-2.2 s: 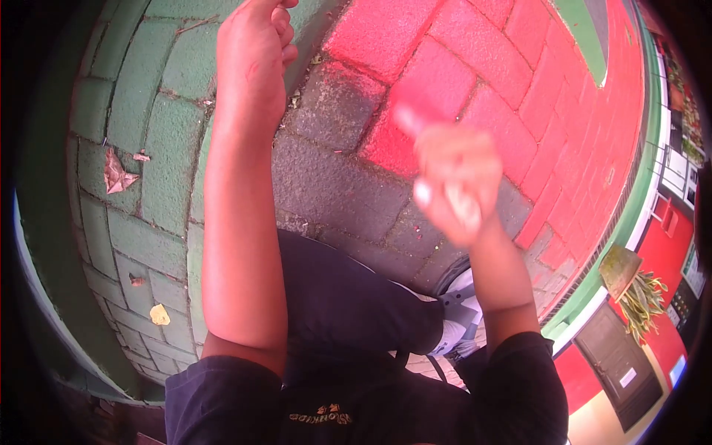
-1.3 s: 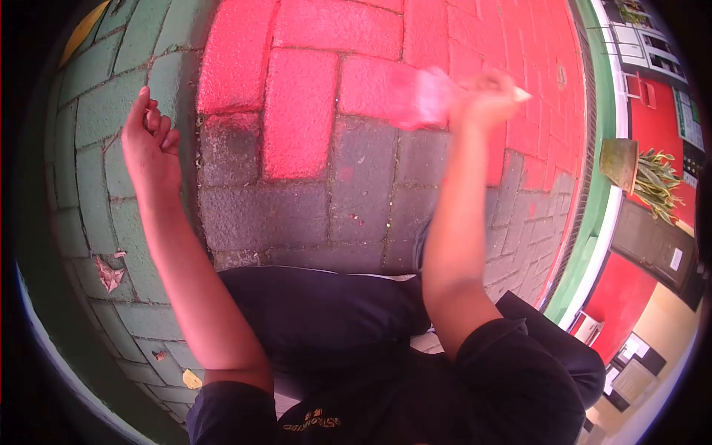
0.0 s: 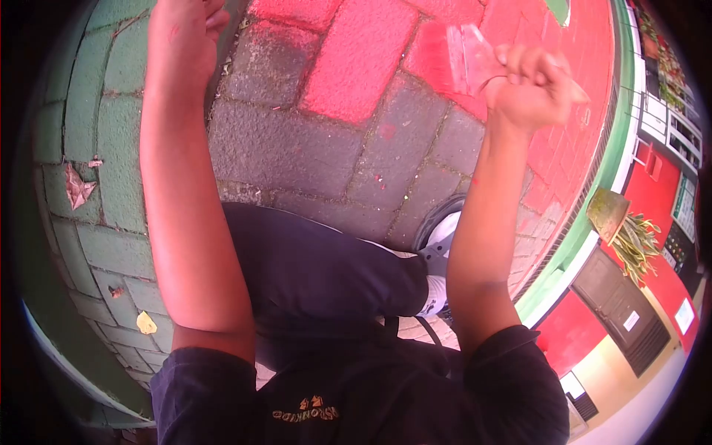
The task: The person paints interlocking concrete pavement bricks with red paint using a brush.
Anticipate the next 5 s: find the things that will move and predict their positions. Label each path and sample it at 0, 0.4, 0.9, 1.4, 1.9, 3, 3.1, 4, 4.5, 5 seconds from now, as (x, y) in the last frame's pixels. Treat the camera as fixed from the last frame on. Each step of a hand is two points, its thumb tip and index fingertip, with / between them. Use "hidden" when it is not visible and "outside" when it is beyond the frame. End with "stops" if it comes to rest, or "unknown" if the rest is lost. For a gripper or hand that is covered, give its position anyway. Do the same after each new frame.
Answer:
wide paintbrush with red paint: (487, 65) (510, 79) (541, 159) (507, 87) (493, 73) outside outside outside outside outside
left hand: outside (371, 13)/outside (429, 152)/(416, 134) outside outside outside outside outside outside outside
right hand: (549, 59)/(538, 86) (546, 70)/(538, 90) (577, 164)/(566, 179) (556, 87)/(549, 98) (557, 70)/(551, 89) unknown

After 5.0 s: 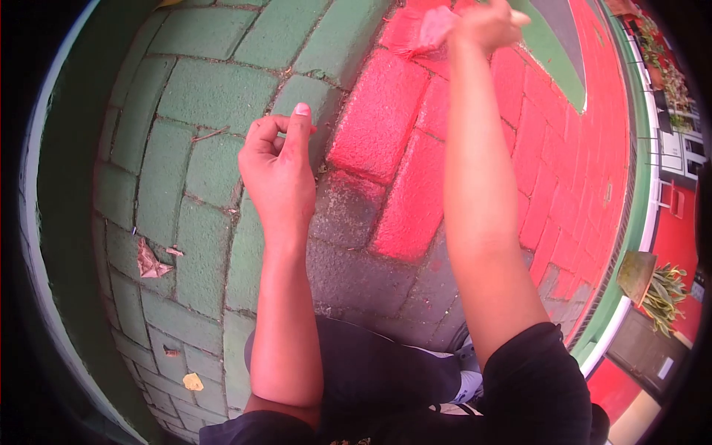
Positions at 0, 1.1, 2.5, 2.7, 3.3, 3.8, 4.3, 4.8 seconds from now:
wide paintbrush with red paint: (447, 27) (553, 115) (544, 87) (549, 144) (557, 237) (592, 207) (572, 207) (569, 254)
left hand: (303, 108)/(307, 133) (296, 111)/(302, 140) (307, 106)/(311, 131) (304, 109)/(307, 133) (302, 140)/(301, 159) (311, 133)/(302, 153) (272, 133)/(252, 141) (270, 133)/(244, 134)
right hand: (508, 3)/(503, 13) (586, 89)/(581, 95) (583, 78)/(571, 92) (585, 143)/(574, 156) (600, 233)/(583, 246) (608, 206)/(597, 217) (604, 190)/(593, 200) (583, 257)/(578, 262)

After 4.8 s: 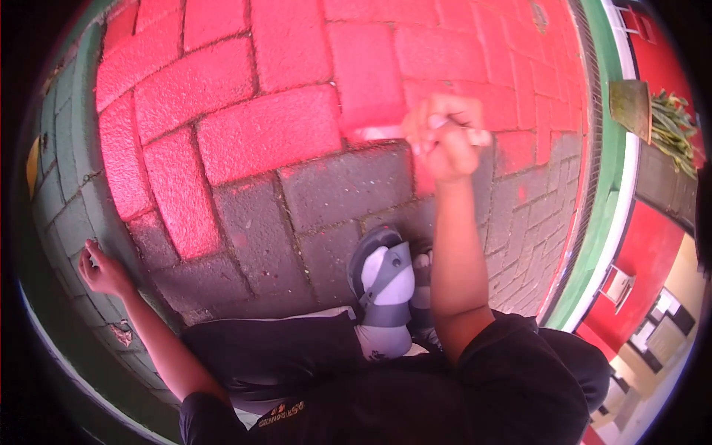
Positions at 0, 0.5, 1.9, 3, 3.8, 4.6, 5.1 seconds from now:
wide paintbrush with red paint: (400, 132) (550, 228) (551, 178) (533, 39) (560, 171) (537, 180) (536, 177)
left hand: (89, 241)/(88, 246) (99, 326)/(101, 319) (311, 395)/(290, 370) (234, 397)/(224, 388) (360, 314)/(351, 304) (469, 262)/(464, 259) (474, 263)/(472, 262)
right hand: (439, 123)/(438, 135) (577, 261)/(570, 259) (555, 178)/(556, 173) (542, 34)/(547, 35) (564, 162)/(567, 170) (540, 178)/(542, 175) (546, 171)/(543, 167)

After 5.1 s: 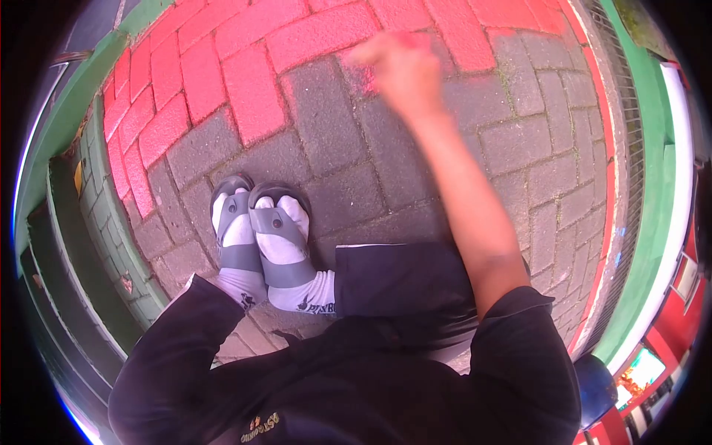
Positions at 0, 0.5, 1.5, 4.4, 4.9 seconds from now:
wide paintbrush with red paint: (367, 65) (302, 72) (512, 86) (323, 101) (380, 88)
left hand: (246, 194)/(255, 195) (221, 206)/(232, 203) (241, 205)/(254, 200) unknown
right hand: (376, 48)/(375, 47) (308, 75)/(311, 72) (505, 75)/(510, 79) (325, 119)/(333, 127) (376, 95)/(382, 98)

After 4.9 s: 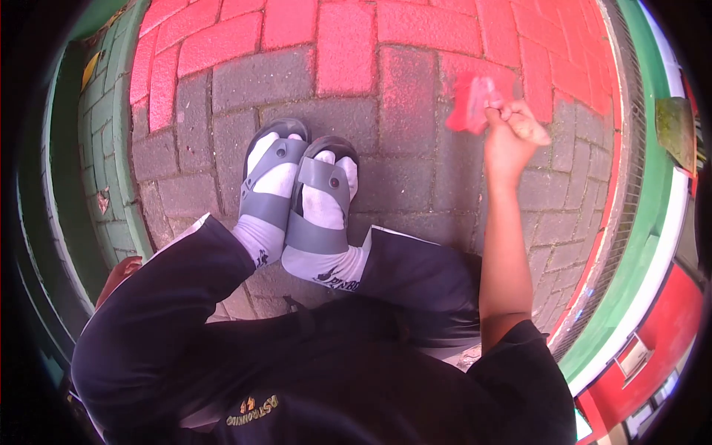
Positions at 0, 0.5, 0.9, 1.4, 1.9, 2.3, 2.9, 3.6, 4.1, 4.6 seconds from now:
wide paintbrush with red paint: (489, 107) (517, 102) (524, 96) (509, 85) (491, 87) (493, 111) (518, 171) outside (288, 28) (183, 73)
right hand: (482, 110)/(489, 116) (510, 103)/(516, 108) (530, 102)/(541, 104) (511, 91)/(520, 101) (497, 90)/(508, 102) (499, 117)/(498, 125) (512, 160)/(516, 156) outside (283, 38)/(288, 40) (183, 78)/(183, 82)

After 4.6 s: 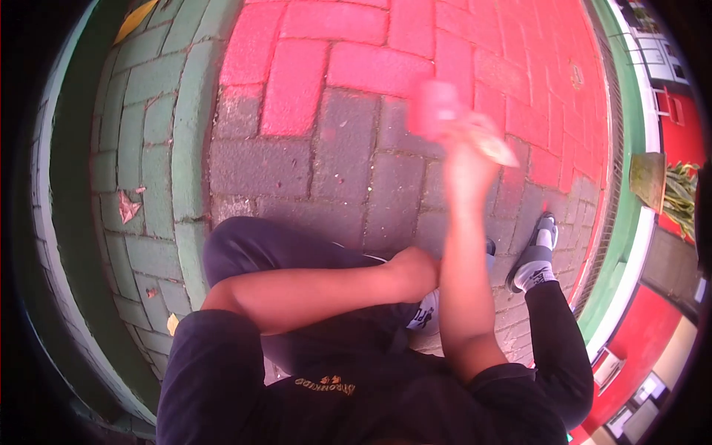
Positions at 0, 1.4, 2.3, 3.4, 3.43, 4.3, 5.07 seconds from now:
wide paintbrush with red paint: (454, 120) (373, 146) (370, 144) (311, 108) (332, 102) (431, 127) (446, 132)
left hand: (426, 282)/(425, 279) (450, 270)/(445, 268) (440, 280)/(438, 270) (427, 285)/(427, 268) (424, 282)/(421, 267) (410, 280)/(407, 262) (410, 283)/(406, 266)
right hand: (451, 124)/(450, 129) (367, 164)/(373, 167) (380, 148)/(384, 150) (324, 107)/(330, 97) (343, 96)/(353, 86) (430, 140)/(433, 140) (453, 137)/(447, 137)

